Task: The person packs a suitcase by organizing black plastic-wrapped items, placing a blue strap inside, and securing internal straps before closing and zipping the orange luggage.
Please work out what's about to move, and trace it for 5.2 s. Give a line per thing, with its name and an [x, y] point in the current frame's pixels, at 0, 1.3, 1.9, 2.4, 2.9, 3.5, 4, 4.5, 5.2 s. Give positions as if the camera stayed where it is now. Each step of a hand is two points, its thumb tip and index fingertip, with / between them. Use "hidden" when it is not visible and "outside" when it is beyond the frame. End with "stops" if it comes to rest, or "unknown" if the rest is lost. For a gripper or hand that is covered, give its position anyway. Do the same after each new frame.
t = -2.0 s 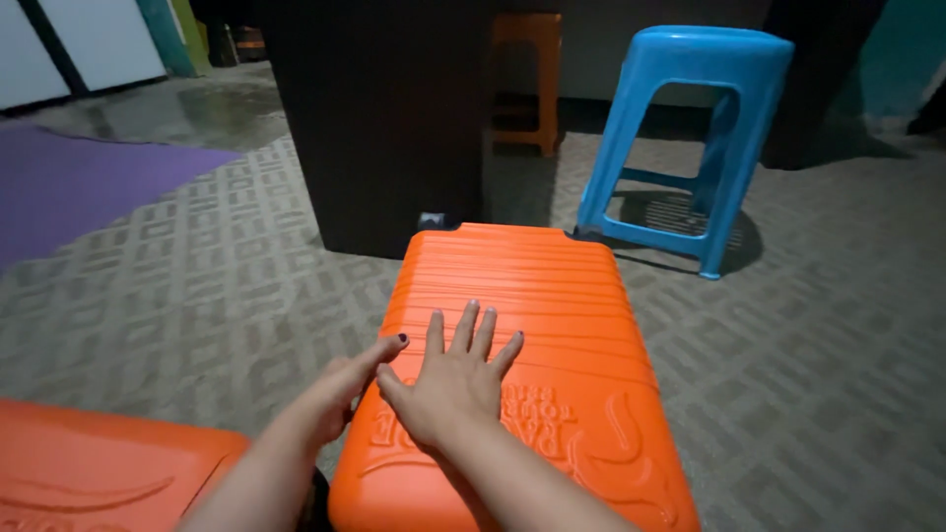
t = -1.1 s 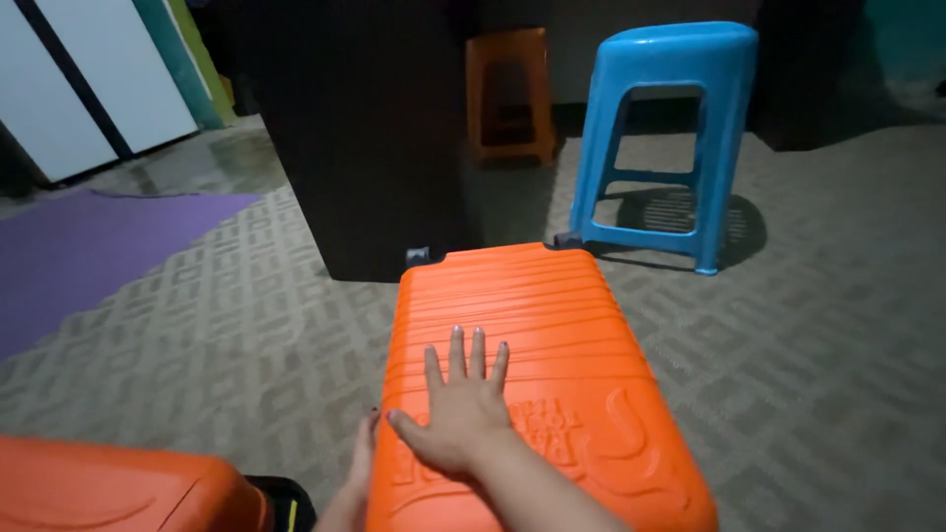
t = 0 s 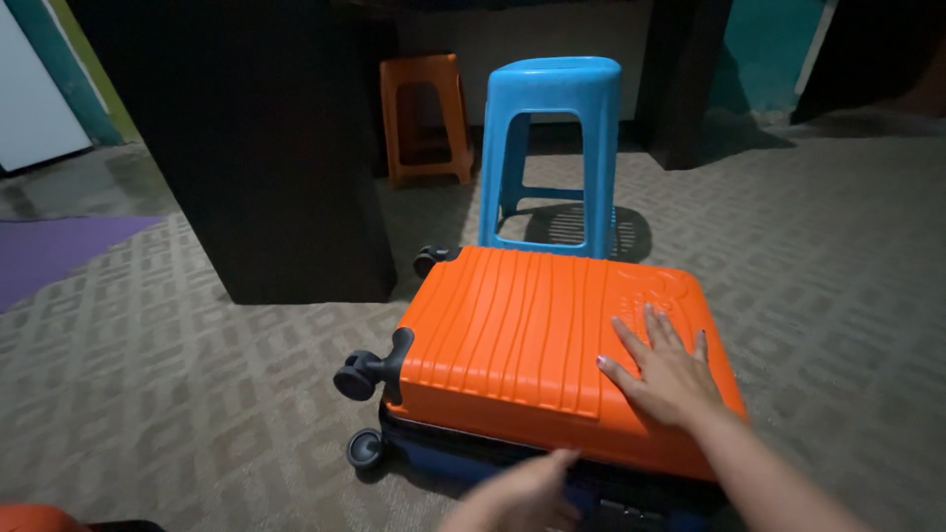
orange and navy wheeled suitcase: [559, 377] [550, 388] [528, 369] [501, 360] [516, 356] [534, 354] [529, 352] [523, 348] [497, 343]
right hand: [604, 367]/[618, 320] [630, 350]/[677, 311] [409, 334]/[433, 290] [373, 320]/[404, 273] [367, 317]/[397, 271] [364, 317]/[397, 269] [367, 317]/[399, 267] [372, 319]/[402, 273] [377, 327]/[377, 311]

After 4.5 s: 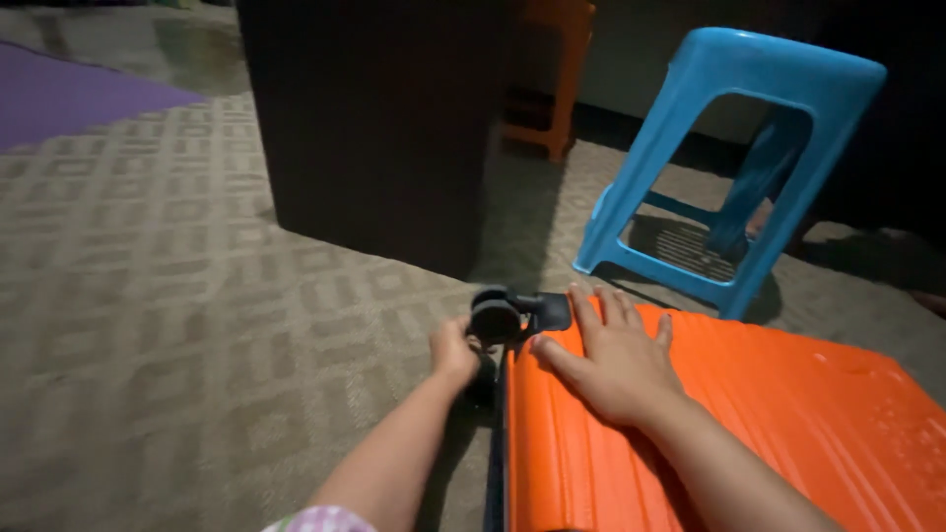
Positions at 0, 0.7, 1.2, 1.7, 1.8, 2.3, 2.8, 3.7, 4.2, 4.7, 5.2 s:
orange and navy wheeled suitcase: [732, 443] [706, 430] [655, 429] [644, 440] [645, 438] [651, 449] [692, 492] outside [778, 508] [769, 482] [776, 488]
left hand: [483, 331]/[487, 328] [482, 340]/[490, 341] [496, 361]/[501, 346] [475, 355]/[472, 336] [476, 354]/[471, 332] [471, 347]/[471, 333] [462, 464]/[468, 460] [441, 529]/[449, 518] [441, 432]/[453, 427] [468, 410]/[455, 402] [460, 435]/[453, 417]
right hand: [539, 346]/[582, 283] [533, 356]/[525, 326] [554, 354]/[560, 321] [519, 365]/[531, 325] [513, 369]/[526, 330] [506, 374]/[517, 333] [510, 382]/[518, 350] outside outside/[592, 437] [535, 529]/[591, 394] outside/[585, 402]

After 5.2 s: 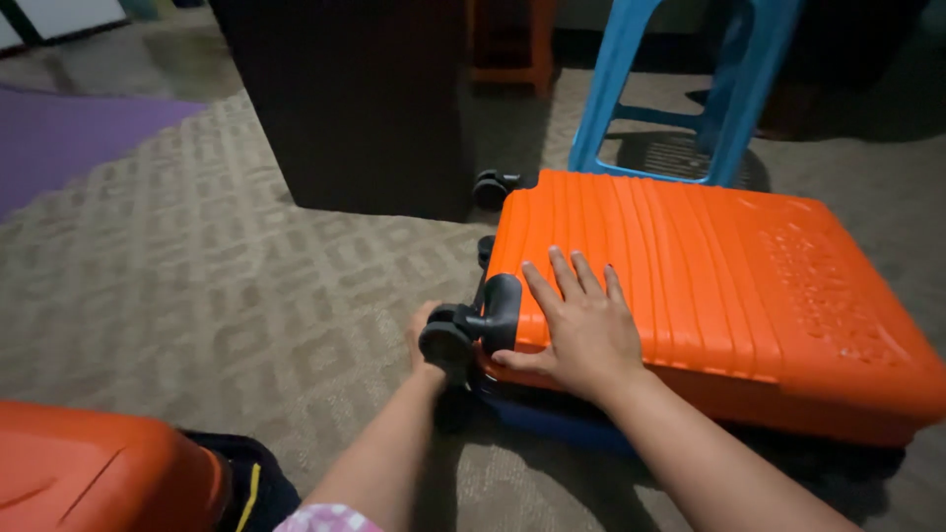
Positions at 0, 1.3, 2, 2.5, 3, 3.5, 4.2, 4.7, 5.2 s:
orange and navy wheeled suitcase: [695, 310] [701, 320] [710, 330] [717, 337] [726, 344] [720, 352] [742, 358] [728, 350] [746, 354]
left hand: [463, 323]/[457, 311] [456, 359]/[457, 347] [441, 407]/[454, 399] [490, 444]/[489, 434] [625, 476]/[612, 482] [643, 493]/[627, 488] [697, 471]/[749, 375] [677, 423]/[715, 354] [727, 455]/[738, 346]
right hand: [500, 361]/[531, 261] [506, 363]/[542, 269] [506, 361]/[540, 271] [538, 391]/[563, 310] [681, 494]/[653, 455] [644, 472]/[654, 459] [679, 487]/[671, 473] [837, 516]/[843, 513] [902, 519]/[915, 521]

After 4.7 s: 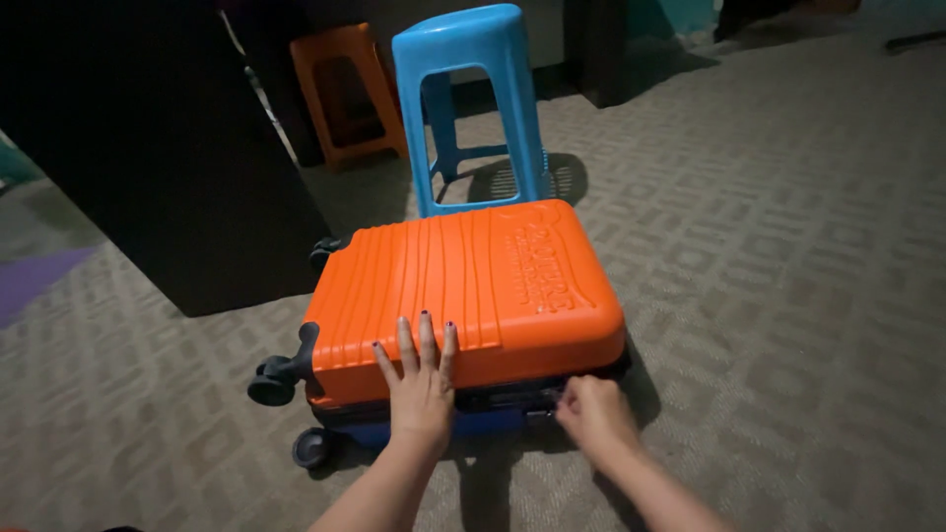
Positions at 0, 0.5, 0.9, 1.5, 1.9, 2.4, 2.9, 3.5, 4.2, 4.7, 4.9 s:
orange and navy wheeled suitcase: [461, 318] [464, 316] [468, 312] [453, 312] [452, 306] [439, 319] [423, 339] [424, 336] [413, 348] [402, 347] [404, 345]
left hand: [444, 381]/[446, 323] [472, 391]/[451, 313] [610, 352]/[637, 306] [596, 352]/[611, 326] [594, 361]/[610, 336] [556, 428]/[570, 413] [483, 434]/[485, 377] [442, 422]/[437, 378] [378, 399]/[351, 340] [370, 381]/[346, 328] [439, 396]/[409, 321]
right hand: [560, 407]/[565, 403] [593, 393]/[601, 391] [630, 391]/[626, 383] [638, 382]/[634, 373] [621, 397]/[626, 342] [597, 422]/[619, 337] [573, 403]/[591, 355] [589, 312]/[573, 322] [572, 350]/[558, 355] [562, 345]/[541, 350] [563, 378]/[548, 366]

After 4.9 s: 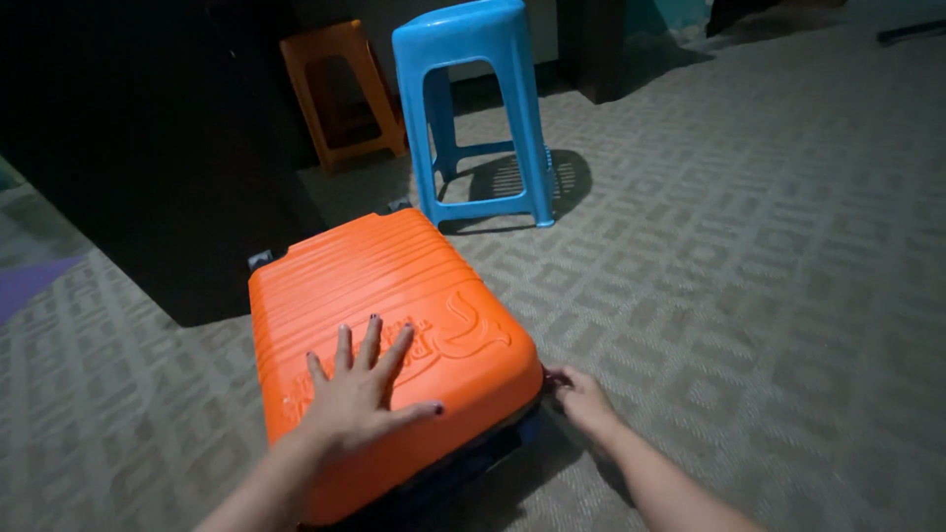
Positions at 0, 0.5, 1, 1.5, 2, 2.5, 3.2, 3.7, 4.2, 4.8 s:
orange and navy wheeled suitcase: [392, 352] [395, 360] [393, 365] [391, 367] [391, 364] [385, 364] [378, 364] [394, 354] [395, 352] [429, 332]
left hand: [429, 403]/[396, 326] [439, 409]/[415, 329] [438, 409]/[412, 328] [438, 410]/[410, 328] [438, 411]/[411, 330] [436, 412]/[408, 331] [437, 415]/[408, 331] [398, 467]/[394, 345] [392, 470]/[371, 360] [528, 396]/[459, 314]
right hand: [557, 381]/[541, 369] [561, 379]/[562, 375] [565, 397]/[565, 391] [562, 406]/[563, 403] [562, 418]/[563, 415] [535, 447]/[541, 444] outside/[423, 527] [459, 503]/[447, 505] [545, 444]/[534, 436] [608, 380]/[602, 384]

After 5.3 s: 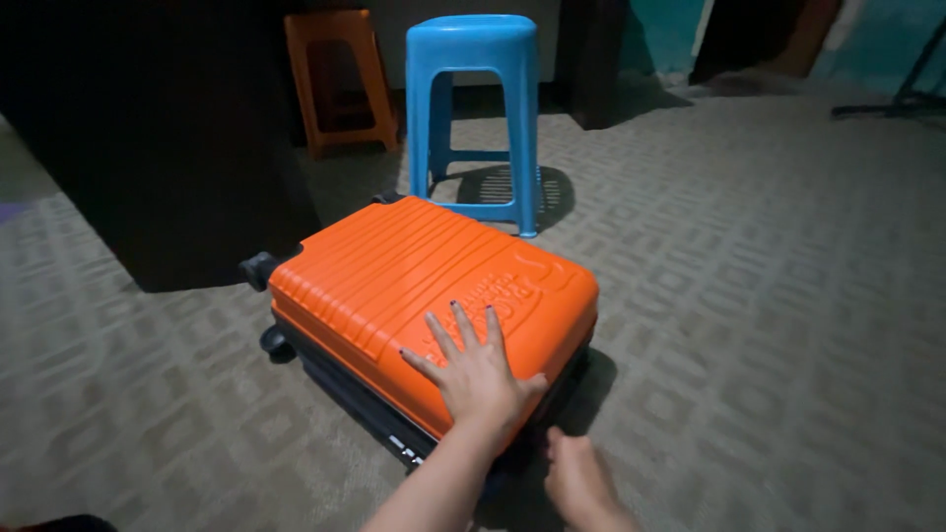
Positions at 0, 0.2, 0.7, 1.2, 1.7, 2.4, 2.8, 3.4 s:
orange and navy wheeled suitcase: [436, 322] [434, 324] [447, 321] [454, 314] [460, 300] [452, 302] [460, 284] [464, 275]
left hand: [542, 388]/[484, 304] [544, 390]/[485, 305] [527, 442]/[516, 322] [540, 436]/[567, 317] [592, 389]/[583, 281] [587, 374]/[562, 281] [417, 323]/[389, 259] [453, 301]/[409, 254]
right hand: [559, 461]/[551, 448] [553, 478]/[545, 459] [540, 477]/[531, 457] [575, 431]/[574, 431] [619, 411]/[616, 412] [576, 427]/[590, 428] [555, 365]/[605, 332] [585, 318]/[616, 281]

